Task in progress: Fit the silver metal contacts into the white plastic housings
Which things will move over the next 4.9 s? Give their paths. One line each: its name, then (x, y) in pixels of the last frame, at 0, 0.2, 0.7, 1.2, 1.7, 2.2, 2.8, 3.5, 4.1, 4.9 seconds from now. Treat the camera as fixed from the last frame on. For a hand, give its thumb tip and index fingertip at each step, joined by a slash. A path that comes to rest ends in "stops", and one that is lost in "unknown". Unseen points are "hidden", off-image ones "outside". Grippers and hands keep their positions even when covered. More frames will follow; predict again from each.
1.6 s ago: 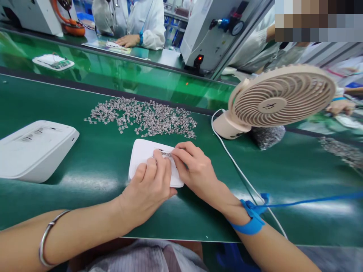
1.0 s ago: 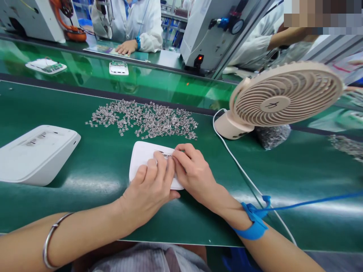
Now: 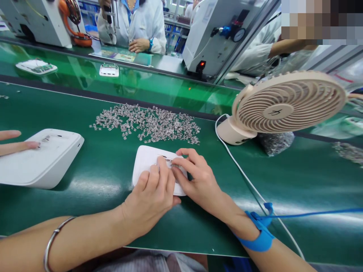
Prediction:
white plastic housing: (158, 169) (158, 169) (159, 168) (159, 167) (159, 167) (160, 168) (160, 167) (159, 168) (155, 167) (34, 164)
white plastic housing: hidden hidden hidden hidden hidden hidden hidden (316, 180) (316, 180) (306, 185)
left hand: (177, 192)/(169, 168) (182, 195)/(170, 167) (182, 195)/(169, 166) (176, 182)/(170, 184) (169, 180)/(168, 185) (183, 188)/(169, 165) (181, 193)/(172, 163) (181, 191)/(172, 164) (168, 186)/(164, 163) (130, 157)/(127, 141)
right hand: (178, 165)/(172, 165) (177, 165)/(173, 166) (175, 166)/(174, 169) (179, 180)/(177, 186) (180, 178)/(176, 182) (180, 162)/(176, 165) (180, 162)/(176, 163) (183, 170)/(173, 165) (177, 158)/(175, 151) (293, 179)/(309, 182)

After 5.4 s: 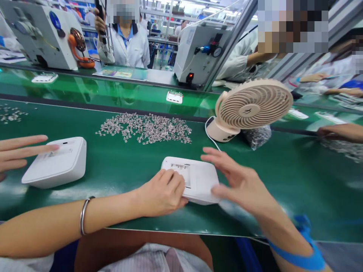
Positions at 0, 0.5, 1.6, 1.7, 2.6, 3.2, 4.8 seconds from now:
white plastic housing: (191, 180) (181, 171) (177, 155) (176, 154) (163, 158) stops
small silver metal contact: hidden (190, 142) (196, 141) (196, 141) (173, 159) (174, 159) hidden
left hand: (186, 200)/(182, 181) (183, 197)/(170, 175) (180, 196)/(178, 178) (175, 186)/(177, 170) (175, 185)/(172, 174) stops
right hand: (198, 180)/(197, 161) (192, 142)/(191, 144) (198, 144)/(197, 142) (198, 144)/(197, 143) (177, 158)/(175, 161) (178, 158)/(175, 162) (189, 150)/(189, 143)

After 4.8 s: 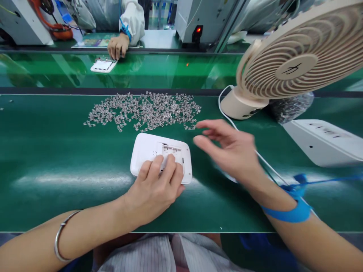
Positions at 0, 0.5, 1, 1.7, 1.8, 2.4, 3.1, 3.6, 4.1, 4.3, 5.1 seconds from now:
white plastic housing: (162, 158) (31, 147) outside outside outside outside hidden hidden hidden hidden hidden
white plastic housing: (328, 141) (328, 141) (339, 158) (177, 168) (176, 165) (183, 165) (185, 157) (211, 167) (170, 148) (169, 150) (167, 154)
small silver metal contact: hidden hidden hidden hidden hidden hidden (215, 118) (199, 130) (186, 144) (181, 143) (182, 148)
left hand: (180, 181)/(177, 165) (94, 159)/(82, 136) (190, 186)/(197, 167) (180, 183)/(183, 164) (179, 181)/(181, 162) (180, 180)/(181, 162) (179, 188)/(167, 138) (179, 183)/(196, 168) (180, 175)/(173, 160) (181, 178)/(175, 162) (185, 182)/(180, 164)

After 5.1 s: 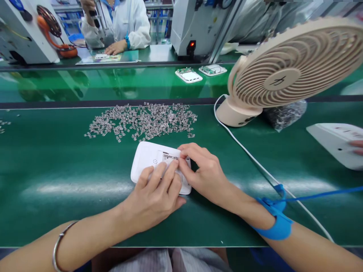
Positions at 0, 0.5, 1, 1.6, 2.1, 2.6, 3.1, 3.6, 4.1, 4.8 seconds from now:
white plastic housing: (161, 166) (161, 166) (161, 167) (159, 166) (121, 171) (27, 182) (27, 182) (27, 182) (27, 182) hidden
white plastic housing: (341, 143) (341, 143) (341, 143) (341, 143) (341, 143) outside (197, 177) (178, 173) (177, 173) (171, 173)
small silver metal contact: hidden hidden hidden hidden hidden hidden hidden (189, 137) (199, 126) (188, 126)
right hand: (183, 156)/(180, 163) (190, 161)/(176, 160) (187, 169)/(175, 161) (179, 158)/(175, 155) (209, 137)/(204, 138) outside (235, 199)/(234, 160) (191, 137)/(192, 137) (203, 128)/(197, 128) (191, 126)/(189, 130)

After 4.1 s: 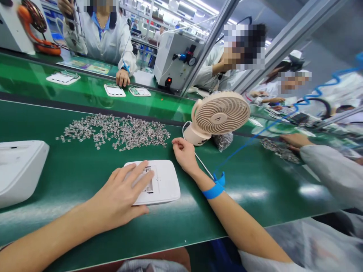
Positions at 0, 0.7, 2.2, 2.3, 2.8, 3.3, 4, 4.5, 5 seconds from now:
white plastic housing: (153, 182) (148, 182) (146, 184) (146, 184) (153, 174) (157, 183) (149, 177) (144, 174) (143, 174)
small silver metal contact: (172, 143) (164, 142) (144, 178) (144, 179) (157, 165) (168, 154) (159, 162) (158, 167) (157, 169)
left hand: (142, 201)/(152, 173) (142, 196)/(152, 171) (135, 181)/(146, 176) (135, 180)/(145, 177) (145, 185)/(140, 175) (148, 195)/(149, 181) (150, 195)/(147, 181) (146, 192)/(147, 176) (146, 192)/(146, 176)
right hand: (175, 145)/(171, 144) (167, 142)/(165, 145) (152, 183)/(142, 181) (151, 184)/(143, 182) (163, 165)/(157, 171) (173, 155)/(168, 158) (164, 163)/(162, 167) (162, 166)/(159, 171) (162, 168)/(157, 171)

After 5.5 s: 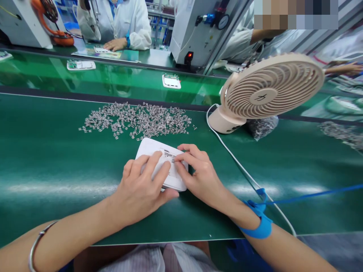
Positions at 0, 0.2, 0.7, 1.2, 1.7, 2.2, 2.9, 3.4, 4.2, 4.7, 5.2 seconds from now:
white plastic housing: (161, 163) (161, 164) (163, 161) (162, 165) (158, 166) (161, 165) (160, 164) (160, 164) outside outside hidden
left hand: (177, 189)/(168, 164) (168, 176)/(168, 165) (166, 176)/(166, 175) (180, 186)/(168, 163) (184, 197)/(173, 161) (183, 193)/(173, 161) (183, 189)/(173, 161) (180, 186)/(170, 159) (114, 146)/(103, 137) (122, 158)/(117, 144) (153, 178)/(157, 150)
right hand: (180, 161)/(175, 164) (179, 168)/(172, 173) (177, 180)/(172, 187) (182, 155)/(179, 160) (180, 157)/(176, 162) (188, 161)/(178, 162) (185, 166)/(174, 164) (178, 155)/(176, 150) (196, 143)/(196, 137) unknown

